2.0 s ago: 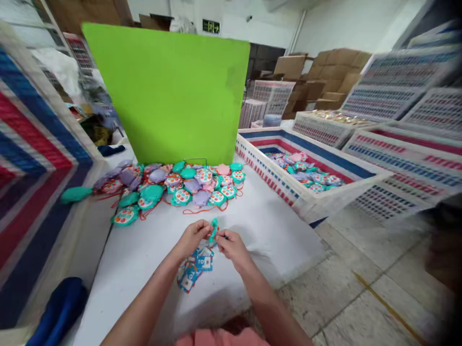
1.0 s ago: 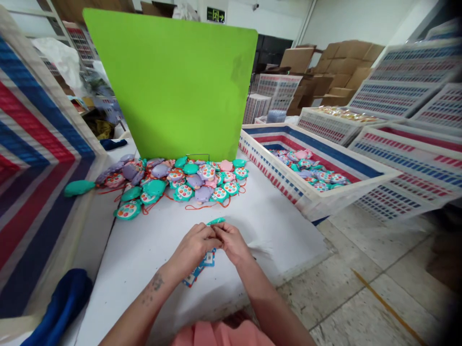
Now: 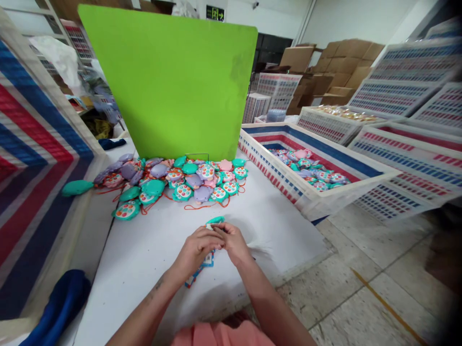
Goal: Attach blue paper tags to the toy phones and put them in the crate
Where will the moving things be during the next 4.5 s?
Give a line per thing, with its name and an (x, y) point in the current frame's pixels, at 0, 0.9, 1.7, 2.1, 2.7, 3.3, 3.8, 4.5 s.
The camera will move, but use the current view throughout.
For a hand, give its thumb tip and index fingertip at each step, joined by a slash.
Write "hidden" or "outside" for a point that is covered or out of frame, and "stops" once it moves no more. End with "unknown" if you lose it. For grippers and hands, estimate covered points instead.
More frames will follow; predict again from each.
teal toy phone: (215, 221) (218, 223) (218, 224) (214, 230) (324, 158) hidden hidden hidden
left hand: (218, 243)/(225, 244) (206, 230)/(207, 229) (209, 233)/(208, 233) (206, 232)/(208, 227) (210, 243)/(214, 241) (216, 239)/(219, 240) (212, 237)/(213, 239) (202, 263)/(204, 253)
right hand: (214, 227)/(211, 227) (214, 230)/(210, 234) (214, 233)/(211, 238) (219, 224)/(216, 228) (313, 166)/(317, 157) (227, 228)/(222, 225) (219, 237)/(215, 234) (227, 227)/(231, 227)

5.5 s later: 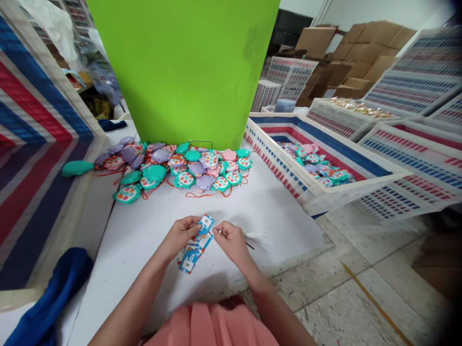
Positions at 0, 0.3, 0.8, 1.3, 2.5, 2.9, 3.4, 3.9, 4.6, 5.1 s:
teal toy phone with red cord: (222, 184) (222, 184) (222, 184) (222, 184) (222, 184) (222, 184) (222, 184) (222, 184) (200, 215) (202, 216)
blue paper tag: (206, 226) (207, 227) (207, 227) (206, 221) (208, 225) (205, 235) (211, 220) (219, 224) (210, 231) (221, 228)
left hand: (205, 226)/(207, 222) (208, 230)/(212, 224) (208, 231)/(214, 225) (204, 223)/(205, 216) (208, 228)/(212, 221) (202, 226)/(206, 225) (202, 221)/(207, 223) (204, 196)/(204, 195) (186, 202)/(187, 205) (201, 198)/(201, 198)
right hand: (216, 230)/(216, 236) (215, 228)/(212, 233) (215, 229)/(212, 232) (218, 228)/(217, 231) (214, 227)/(211, 228) (209, 225)/(208, 230) (211, 225)/(208, 227) (222, 223)/(221, 227) (216, 228)/(213, 231) (225, 227)/(223, 231)

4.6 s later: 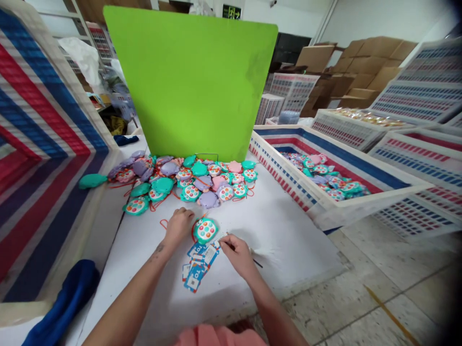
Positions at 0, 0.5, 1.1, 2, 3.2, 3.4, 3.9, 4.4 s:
purple toy phone: (209, 199) (210, 200) (219, 201) (244, 245) (236, 235) (234, 244) (239, 246) (240, 249)
blue paper tag: (216, 246) (227, 243) (230, 241) (232, 249) (231, 249) (223, 249) (224, 249) (227, 245)
left hand: (192, 215)/(193, 218) (207, 211)/(207, 210) (220, 204)/(219, 210) (235, 237)/(238, 239) (228, 244)/(226, 241) (223, 241)/(220, 239) (223, 245)/(221, 243) (223, 245)/(222, 245)
right hand: (222, 243)/(219, 246) (231, 242)/(229, 246) (234, 239)/(233, 243) (236, 241)/(235, 244) (235, 241)/(232, 241) (229, 244)/(226, 244) (230, 244)/(227, 248) (228, 247)/(227, 251)

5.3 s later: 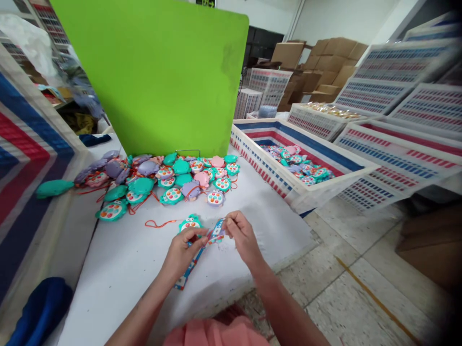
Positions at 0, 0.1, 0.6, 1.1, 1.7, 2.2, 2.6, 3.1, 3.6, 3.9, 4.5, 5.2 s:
purple toy phone: (219, 229) (232, 223) (306, 166) hidden hidden hidden hidden hidden hidden hidden hidden hidden
blue paper tag: (217, 232) (231, 218) (295, 183) hidden hidden hidden hidden hidden hidden hidden hidden hidden
blue paper tag: hidden hidden hidden hidden hidden (183, 264) (181, 261) (190, 249) (190, 249) (190, 247) (190, 249) (194, 252)
left hand: (207, 239)/(208, 233) (208, 242)/(211, 239) (206, 248)/(211, 248) (211, 241)/(212, 243) (190, 228)/(192, 229) (182, 272)/(185, 259) (182, 271)/(179, 265) (187, 246)/(189, 244) (188, 246)/(189, 244) (188, 245)/(189, 241) (189, 248)/(190, 244) (192, 249)/(192, 246)
right hand: (228, 219)/(226, 224) (241, 205)/(240, 209) (289, 176)/(290, 168) (221, 228)/(218, 224) (217, 234)/(215, 234) (219, 230)/(220, 228) (209, 239)/(207, 237) (201, 246)/(198, 250) (200, 246)/(198, 253) (197, 252)/(194, 259) (199, 244)/(197, 251) (197, 248)/(194, 250)

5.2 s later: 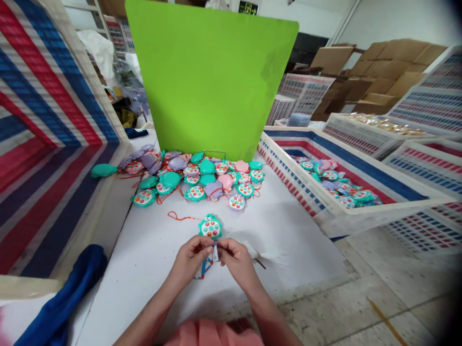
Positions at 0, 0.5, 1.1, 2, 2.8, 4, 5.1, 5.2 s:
teal toy phone with red cord: (210, 228) (210, 228) (210, 228) (210, 228) (216, 231) (221, 234) (217, 232) (217, 232)
blue paper tag: (214, 252) (211, 259) (211, 264) (216, 250) (217, 252) (219, 246) (214, 248) (214, 248)
left hand: (213, 248)/(213, 246) (212, 254)/(205, 254) (209, 264)/(208, 271) (199, 224)/(201, 225) (202, 228)/(203, 232) (224, 232)/(233, 230) (213, 238)/(212, 236) (212, 239)/(212, 237)
right hand: (218, 249)/(215, 250) (212, 253)/(211, 247) (207, 275)/(208, 272) (221, 248)/(224, 257) (221, 247)/(223, 256) (224, 232)/(223, 235) (220, 238)/(216, 238) (220, 238)/(215, 239)

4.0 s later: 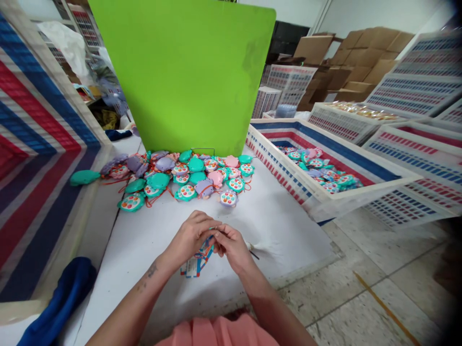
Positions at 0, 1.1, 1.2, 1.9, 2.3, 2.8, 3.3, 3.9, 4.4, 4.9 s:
teal toy phone with red cord: (212, 233) (206, 231) (206, 231) (205, 232) (204, 235) (280, 185) hidden hidden hidden hidden
blue paper tag: (210, 244) (205, 247) (205, 247) (205, 248) (205, 250) (293, 172) hidden hidden hidden hidden
left hand: (214, 231)/(223, 227) (204, 238)/(203, 235) (203, 238)/(203, 236) (205, 240)/(205, 238) (206, 242)/(206, 241) (208, 244)/(211, 243) (219, 248)/(223, 243) (214, 232)/(217, 236) (197, 259)/(198, 257) (195, 270)/(195, 254)
right hand: (215, 230)/(214, 233) (211, 236)/(207, 237) (210, 236)/(206, 238) (213, 239)/(209, 242) (211, 239)/(209, 243) (309, 162)/(303, 163) (236, 221)/(232, 218) (220, 233)/(216, 230) (223, 229)/(226, 229) (217, 232)/(216, 232)

